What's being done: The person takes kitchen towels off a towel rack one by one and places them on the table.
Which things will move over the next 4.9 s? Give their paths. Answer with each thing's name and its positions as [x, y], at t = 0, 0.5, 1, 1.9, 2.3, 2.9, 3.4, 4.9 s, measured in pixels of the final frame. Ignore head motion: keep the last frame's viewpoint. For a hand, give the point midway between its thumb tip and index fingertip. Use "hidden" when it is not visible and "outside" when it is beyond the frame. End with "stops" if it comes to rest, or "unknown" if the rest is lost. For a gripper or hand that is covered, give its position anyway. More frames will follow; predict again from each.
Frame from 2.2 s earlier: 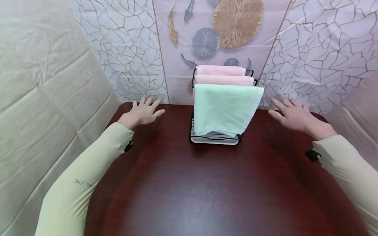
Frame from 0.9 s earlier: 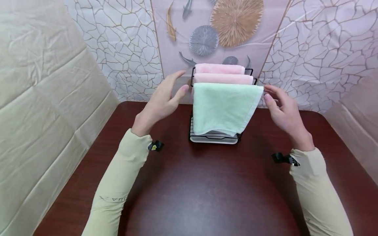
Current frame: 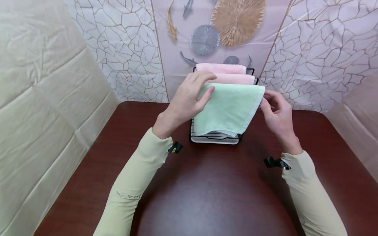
light green towel: [227, 108] [227, 108] [227, 108] [227, 109] [226, 108] [229, 98] [223, 96] [185, 109]
left hand: [218, 83] [227, 86] [230, 89] [230, 86] [224, 92] [228, 75] [215, 73] [173, 82]

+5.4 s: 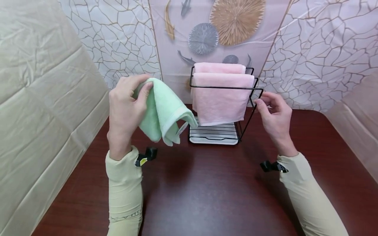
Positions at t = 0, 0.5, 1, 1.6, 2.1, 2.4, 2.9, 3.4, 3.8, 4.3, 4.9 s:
light green towel: hidden [155, 116] [152, 118] [153, 119] [157, 117] [156, 116] [160, 128] stops
left hand: [157, 81] [153, 93] [152, 97] [153, 99] [153, 97] [156, 100] [159, 105] [170, 116] [174, 104] [175, 91] [192, 75]

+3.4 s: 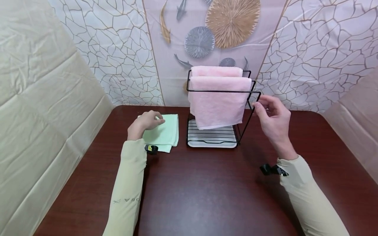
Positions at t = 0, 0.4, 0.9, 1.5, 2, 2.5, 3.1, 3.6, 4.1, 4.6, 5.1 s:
pink towel: [219, 102] [219, 102] [219, 102] [219, 102] [219, 102] [219, 102] [219, 102] [219, 102] [219, 103] [219, 102] [224, 91]
left hand: [168, 120] [171, 107] [172, 94] [189, 79] [204, 71] [214, 76] [228, 79] [222, 81] [222, 82] [221, 81] [221, 67]

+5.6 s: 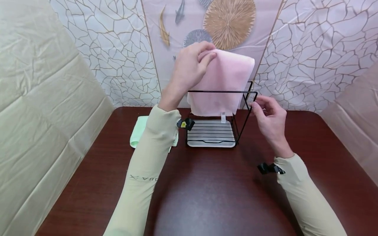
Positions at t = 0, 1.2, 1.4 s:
pink towel: [223, 77] [229, 73] [227, 88]
left hand: [220, 54] [221, 56] [219, 66]

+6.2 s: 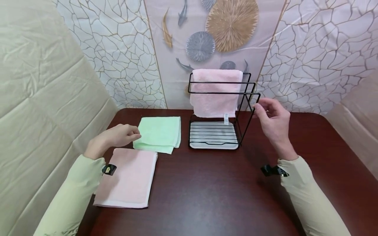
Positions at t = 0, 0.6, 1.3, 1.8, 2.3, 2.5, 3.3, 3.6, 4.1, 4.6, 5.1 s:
left hand: [145, 137] [158, 124] [176, 103] [185, 90] [194, 82] [198, 78] [214, 73] [216, 72] [213, 73] [210, 73] [209, 73]

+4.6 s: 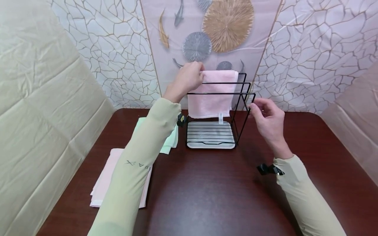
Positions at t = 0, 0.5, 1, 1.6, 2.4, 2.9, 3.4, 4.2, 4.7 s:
pink towel with tag: [211, 94] [211, 92] [210, 89] [211, 81] [218, 64] [227, 60] [227, 89] [218, 142] [206, 177]
left hand: [206, 74] [206, 73] [205, 68] [206, 57] [212, 42] [219, 32] [224, 40] [228, 105] [218, 154]

